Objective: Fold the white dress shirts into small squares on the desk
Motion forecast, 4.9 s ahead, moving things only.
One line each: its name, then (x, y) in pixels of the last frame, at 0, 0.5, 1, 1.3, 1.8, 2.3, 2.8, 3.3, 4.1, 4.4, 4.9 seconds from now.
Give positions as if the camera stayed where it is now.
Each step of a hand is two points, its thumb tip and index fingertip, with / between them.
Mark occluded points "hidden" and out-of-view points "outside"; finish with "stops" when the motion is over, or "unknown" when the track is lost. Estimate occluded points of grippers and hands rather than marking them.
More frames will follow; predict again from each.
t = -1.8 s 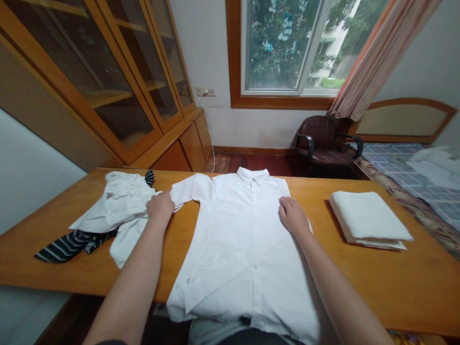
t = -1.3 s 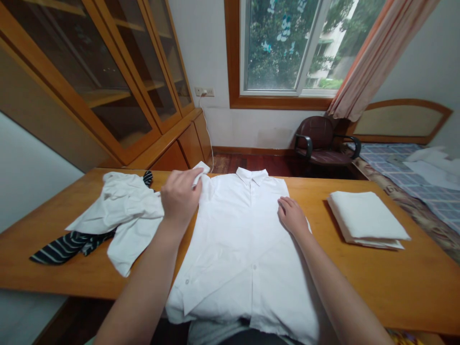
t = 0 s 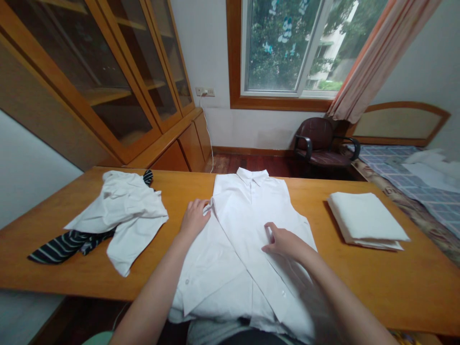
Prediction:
left hand: (208, 211)/(209, 203) (200, 207)/(201, 205) (202, 207)/(205, 206) (198, 210)/(204, 204) (202, 200)/(208, 196) (223, 190)/(221, 182) (211, 183)/(207, 177) (217, 182)/(218, 177) (221, 194)/(225, 190) (210, 208)/(210, 197) (195, 208)/(200, 200)
right hand: (267, 249)/(265, 230) (277, 263)/(270, 233) (296, 233)/(290, 220) (295, 253)/(286, 236) (288, 256)/(282, 232) (291, 258)/(281, 237) (290, 250)/(281, 231) (287, 244)/(279, 226) (287, 251)/(280, 232) (288, 251)/(281, 232) (289, 239)/(282, 225)

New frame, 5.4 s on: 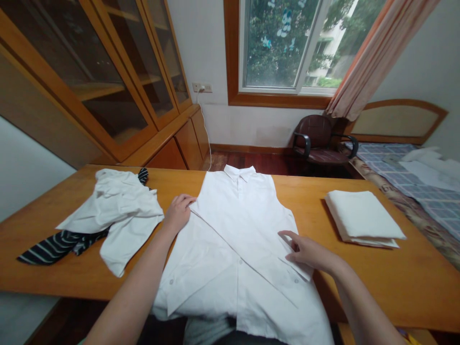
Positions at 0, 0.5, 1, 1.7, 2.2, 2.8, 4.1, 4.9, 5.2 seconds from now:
white long-sleeved dress shirt: (239, 238) (238, 235) (234, 227) (232, 226) (232, 227) (232, 227) (226, 223) stops
left hand: (186, 206)/(196, 199) (225, 207)/(227, 195) (219, 199)/(219, 188) (244, 224)/(248, 222) (282, 255)/(283, 248) (278, 242)/(279, 243) (263, 221)/(265, 224) (263, 222)/(267, 223) (268, 225)/(275, 218)
right hand: (290, 258)/(280, 236) (266, 240)/(266, 225) (271, 220)/(265, 214) (285, 237)/(279, 230) (292, 237)/(286, 233) (286, 247)/(285, 235) (272, 242)/(274, 221) (272, 243)/(271, 238) (272, 236)/(273, 241)

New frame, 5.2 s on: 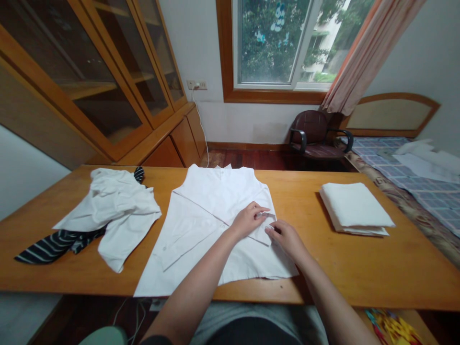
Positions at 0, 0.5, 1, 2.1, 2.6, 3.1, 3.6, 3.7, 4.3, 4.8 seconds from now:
left hand: (264, 218)/(270, 212) (266, 218)/(266, 220) stops
right hand: (267, 229)/(269, 234) (270, 222)/(269, 228) (270, 219)/(270, 228) (268, 221)/(272, 231) (269, 221)/(272, 231) (269, 222)/(272, 231) (268, 221)/(271, 230) (269, 221)/(270, 227) (268, 220)/(266, 218) (271, 223)/(268, 221)

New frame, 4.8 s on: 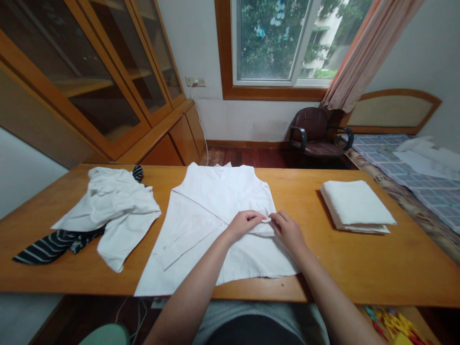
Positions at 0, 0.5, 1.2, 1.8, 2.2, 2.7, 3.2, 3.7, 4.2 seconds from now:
right hand: (272, 221)/(268, 219) (271, 223)/(266, 221) (270, 223)/(267, 223) (271, 224)/(267, 223) (273, 225)/(267, 224) (273, 226)/(267, 224) (273, 226)/(268, 226) (274, 227)/(268, 227) (276, 232)/(269, 219)

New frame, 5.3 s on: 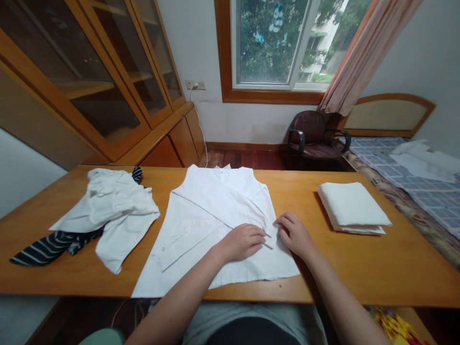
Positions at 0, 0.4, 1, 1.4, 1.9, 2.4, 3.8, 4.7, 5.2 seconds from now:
white long-sleeved dress shirt: (220, 218) (221, 219) (224, 222) (232, 226) (239, 226) (242, 225) (239, 233) stops
left hand: (262, 246)/(266, 245) (234, 215)/(238, 216) (220, 221)/(221, 206) (229, 236)/(227, 218) (244, 246)/(241, 225) (220, 213)/(221, 202) (212, 198)/(208, 189) (236, 189)/(235, 180) (231, 185)/(229, 177)
right hand: (284, 229)/(274, 226) (254, 219)/(249, 208) (256, 232)/(253, 216) (274, 225)/(270, 212) (268, 228)/(272, 214) (270, 221)/(273, 207) (273, 204)/(276, 193) (276, 193)/(280, 185) (284, 194)/(286, 186)

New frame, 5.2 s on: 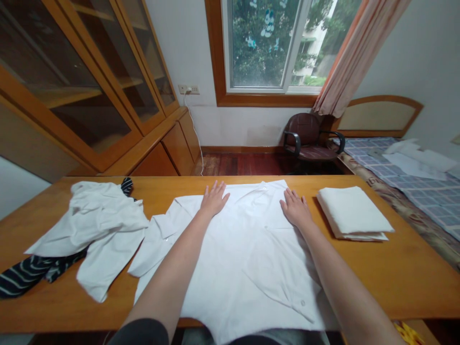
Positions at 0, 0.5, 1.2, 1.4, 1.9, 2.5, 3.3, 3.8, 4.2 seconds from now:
white long-sleeved dress shirt: (236, 244) (237, 243) (236, 239) (236, 237) stops
left hand: (228, 194)/(226, 184) (227, 211)/(224, 200) (230, 208)/(225, 196) (229, 205)/(224, 193) unknown
right hand: (283, 201)/(285, 192) (258, 203)/(262, 192) (265, 194)/(264, 187) (266, 193)/(267, 185) (278, 214)/(281, 202) (259, 211)/(260, 198) (271, 216)/(272, 204) (295, 213)/(294, 203) (255, 216)/(258, 201)

